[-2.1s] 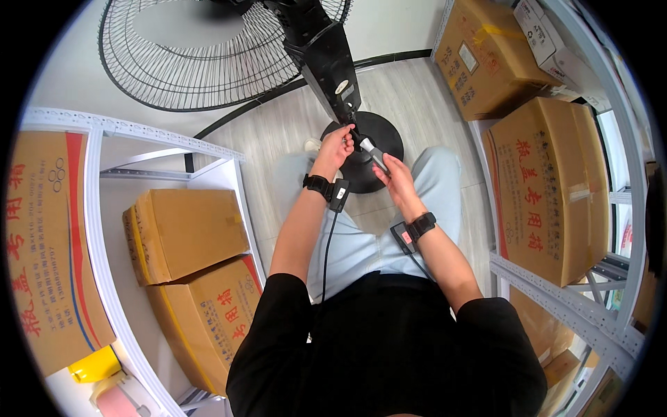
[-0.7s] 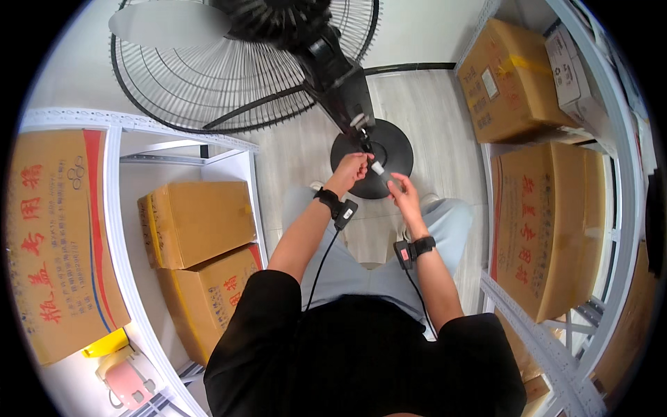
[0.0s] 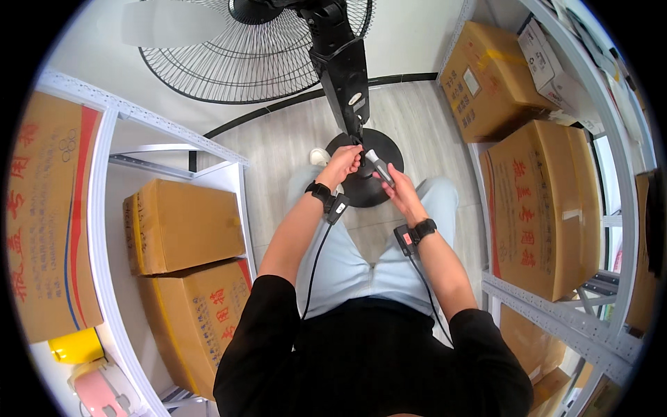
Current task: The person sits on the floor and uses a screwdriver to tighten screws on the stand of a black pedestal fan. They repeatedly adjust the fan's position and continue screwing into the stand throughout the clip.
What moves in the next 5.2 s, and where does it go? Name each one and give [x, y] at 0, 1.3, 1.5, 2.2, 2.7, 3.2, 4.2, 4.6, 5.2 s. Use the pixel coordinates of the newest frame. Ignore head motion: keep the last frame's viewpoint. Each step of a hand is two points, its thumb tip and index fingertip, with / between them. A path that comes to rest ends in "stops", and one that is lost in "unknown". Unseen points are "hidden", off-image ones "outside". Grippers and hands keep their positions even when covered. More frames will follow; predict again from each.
black pedestal fan: [343, 73] [343, 73] [343, 73] [342, 75] [356, 73] [344, 69] [291, 64] stops
gray and white screwdriver: [375, 161] [377, 164] [390, 165] [373, 144] [412, 140] [403, 149] [376, 157] [368, 161] [344, 140]
left hand: [363, 146]/[363, 151] [359, 139]/[362, 145] [359, 138]/[353, 145] [349, 119]/[324, 106] [350, 91]/[333, 85] [339, 82]/[323, 84] [287, 67]/[277, 81] stops
right hand: [390, 165]/[380, 167] [389, 173]/[385, 169] [402, 174]/[396, 169] [383, 157]/[382, 150] [421, 155]/[412, 150] [416, 163]/[407, 159] [390, 168]/[383, 164] [378, 173]/[371, 170] [351, 153]/[347, 151]

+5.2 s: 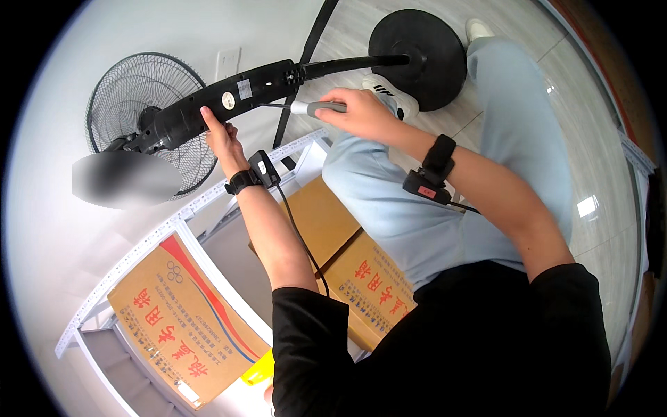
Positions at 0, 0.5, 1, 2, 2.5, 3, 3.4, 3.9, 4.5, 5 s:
black pedestal fan: [198, 113] [198, 113] [198, 111] [202, 92] [197, 101] [196, 104] stops
gray and white screwdriver: [303, 107] [285, 109] [270, 114] [304, 99] [298, 91] [295, 109] [306, 103] [316, 96] [321, 85] [309, 96]
left hand: [202, 109]/[219, 119] [205, 107]/[220, 117] [210, 102]/[225, 109] [231, 79]/[234, 84] [231, 84]/[233, 86] [231, 87]/[235, 89] [257, 98]/[263, 97] [280, 90]/[290, 77] [279, 89]/[289, 75] [280, 90]/[290, 83]
right hand: [320, 115]/[324, 107] [299, 113]/[306, 108] [282, 125]/[291, 110] [321, 104]/[321, 85] [311, 92]/[316, 75] [308, 116]/[313, 97] [319, 99]/[325, 101] [328, 97]/[332, 94] [334, 93]/[335, 78] [327, 107]/[321, 84]

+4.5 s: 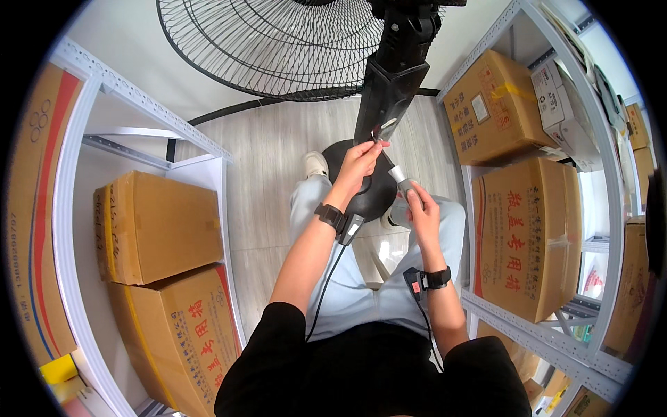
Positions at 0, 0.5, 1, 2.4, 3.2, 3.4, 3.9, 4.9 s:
left hand: [379, 145]/[389, 147] [375, 145]/[384, 151] [375, 143]/[386, 146] [383, 144]/[395, 157] [380, 141]/[389, 156] [380, 141]/[389, 155] [380, 143]/[389, 155] [365, 139]/[386, 145]

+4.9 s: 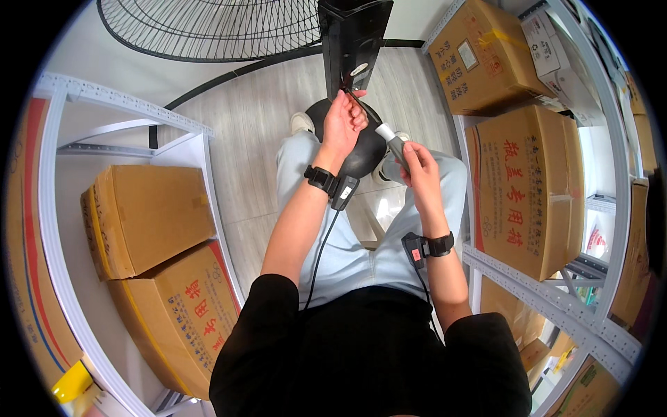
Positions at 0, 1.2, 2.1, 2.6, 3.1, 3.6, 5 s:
gray and white screwdriver: [388, 134] [377, 128] [378, 129] [379, 130] [387, 136] [393, 147] [367, 140]
left hand: [341, 91]/[364, 95] [351, 92]/[369, 96] [357, 95]/[364, 104] [353, 97]/[371, 94] [342, 101]/[361, 92] [343, 101]/[354, 100] [343, 111]/[351, 110]
right hand: [407, 146]/[400, 144] [389, 146]/[395, 135] [397, 145]/[395, 136] [403, 140]/[387, 137] [396, 153]/[397, 139] [403, 164]/[405, 150] [374, 152]/[374, 143]

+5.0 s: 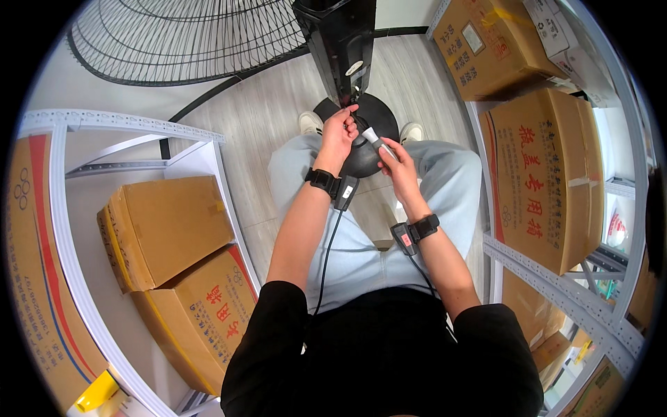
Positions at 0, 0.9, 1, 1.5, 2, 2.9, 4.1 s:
left hand: [346, 109]/[355, 107] [352, 105]/[363, 115] [355, 105]/[362, 116] [358, 106]/[360, 117] stops
right hand: [381, 150]/[380, 140] [396, 138]/[381, 148] [395, 142]/[381, 152] [389, 153]/[388, 153] [400, 145]/[388, 156] [389, 152]/[385, 158] [396, 150]/[385, 154]

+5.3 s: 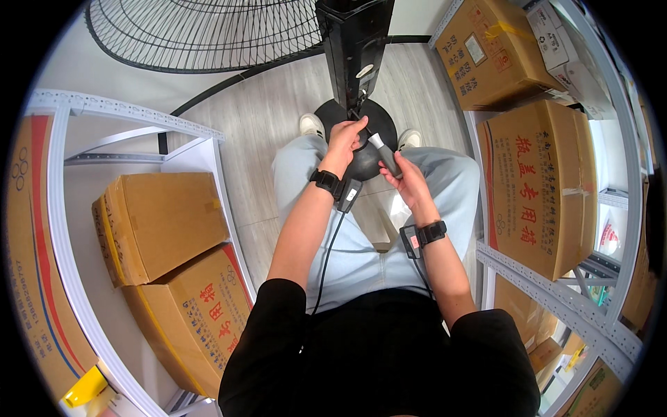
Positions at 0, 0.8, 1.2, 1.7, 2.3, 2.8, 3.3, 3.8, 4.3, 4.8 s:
left hand: [365, 118]/[364, 124] [347, 115]/[358, 114] [350, 112]/[357, 111] [350, 111]/[358, 111] [357, 112]/[363, 114] [358, 113]/[364, 118] [360, 113]/[363, 119] [355, 117]/[363, 113] [350, 116]/[359, 112] [351, 114]/[358, 110]
right hand: [399, 152]/[385, 156] [405, 160]/[395, 157] [401, 155]/[390, 152] [388, 156]/[387, 151] [384, 159]/[388, 148] [384, 159]/[389, 150] [389, 156]/[385, 152] [393, 157]/[388, 154] [398, 158]/[392, 155] [395, 152]/[388, 150]

